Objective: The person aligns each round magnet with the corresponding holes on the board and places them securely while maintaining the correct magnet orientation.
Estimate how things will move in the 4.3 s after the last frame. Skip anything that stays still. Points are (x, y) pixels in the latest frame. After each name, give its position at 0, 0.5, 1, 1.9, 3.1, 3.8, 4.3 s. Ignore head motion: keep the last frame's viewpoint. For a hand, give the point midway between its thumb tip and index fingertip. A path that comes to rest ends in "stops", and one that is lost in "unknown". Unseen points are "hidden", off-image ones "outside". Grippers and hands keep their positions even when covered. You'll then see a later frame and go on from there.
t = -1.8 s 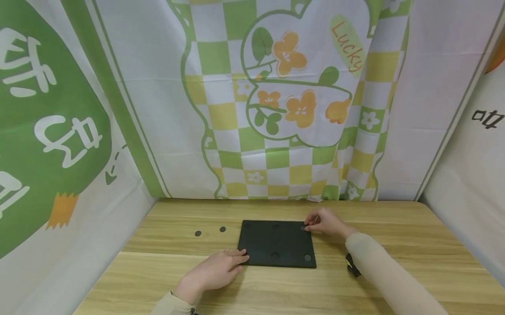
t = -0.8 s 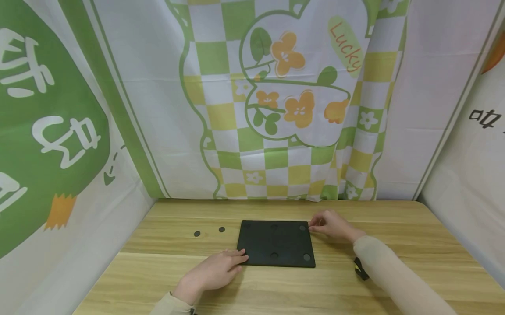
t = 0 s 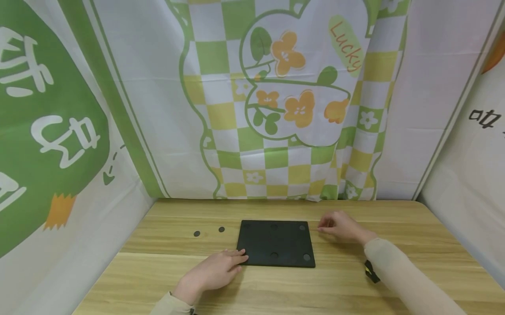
right hand: (310, 228) (317, 228) (323, 227) (334, 225) (338, 227) (339, 230) (341, 231)

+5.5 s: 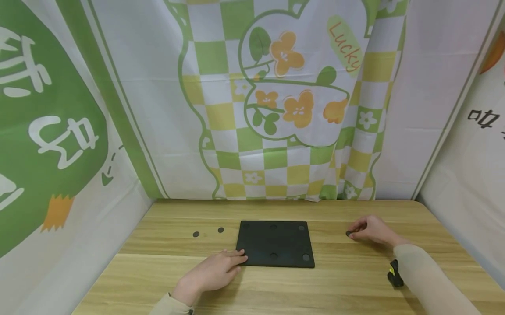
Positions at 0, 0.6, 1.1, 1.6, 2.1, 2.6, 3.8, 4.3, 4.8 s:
small round dark magnet: (349, 233) (348, 233) (348, 233) (346, 231) (342, 229) (335, 227) (321, 225) (314, 225) (309, 225)
right hand: (340, 231) (340, 232) (339, 232) (337, 230) (334, 228) (327, 226) (314, 224) (308, 224) (303, 223)

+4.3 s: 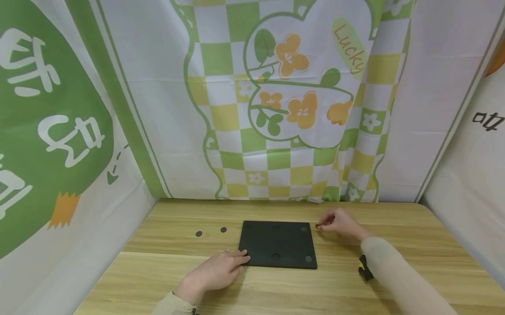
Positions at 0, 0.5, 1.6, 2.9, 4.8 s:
small round dark magnet: (317, 226) (312, 226) (300, 226) (285, 226) (276, 227)
right hand: (311, 225) (305, 224) (292, 223) (278, 224) (269, 224)

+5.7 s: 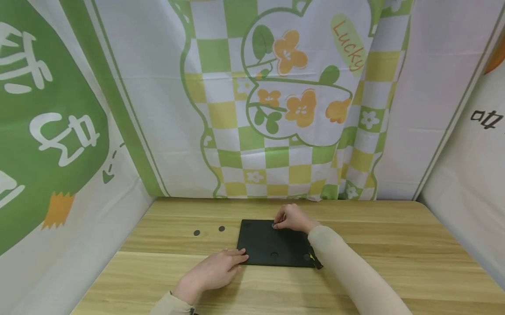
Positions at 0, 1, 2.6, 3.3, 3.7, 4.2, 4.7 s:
right hand: (267, 224) (270, 224) (287, 237) (290, 249) (293, 255) (292, 263) (291, 264)

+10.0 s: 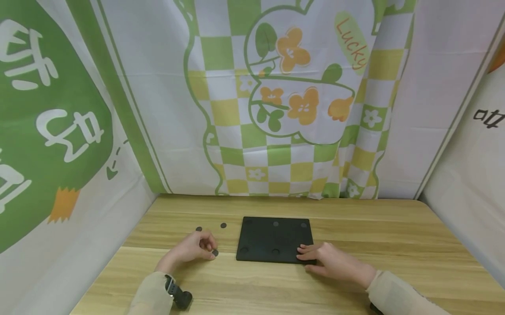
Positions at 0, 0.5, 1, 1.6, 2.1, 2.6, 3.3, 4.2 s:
small round dark magnet: (215, 253) (215, 253) (217, 252) (224, 249) (231, 247) (239, 246) (248, 245) (257, 245)
left hand: (210, 250) (210, 251) (211, 251) (217, 248) (225, 245) (233, 245) (242, 243) (250, 244)

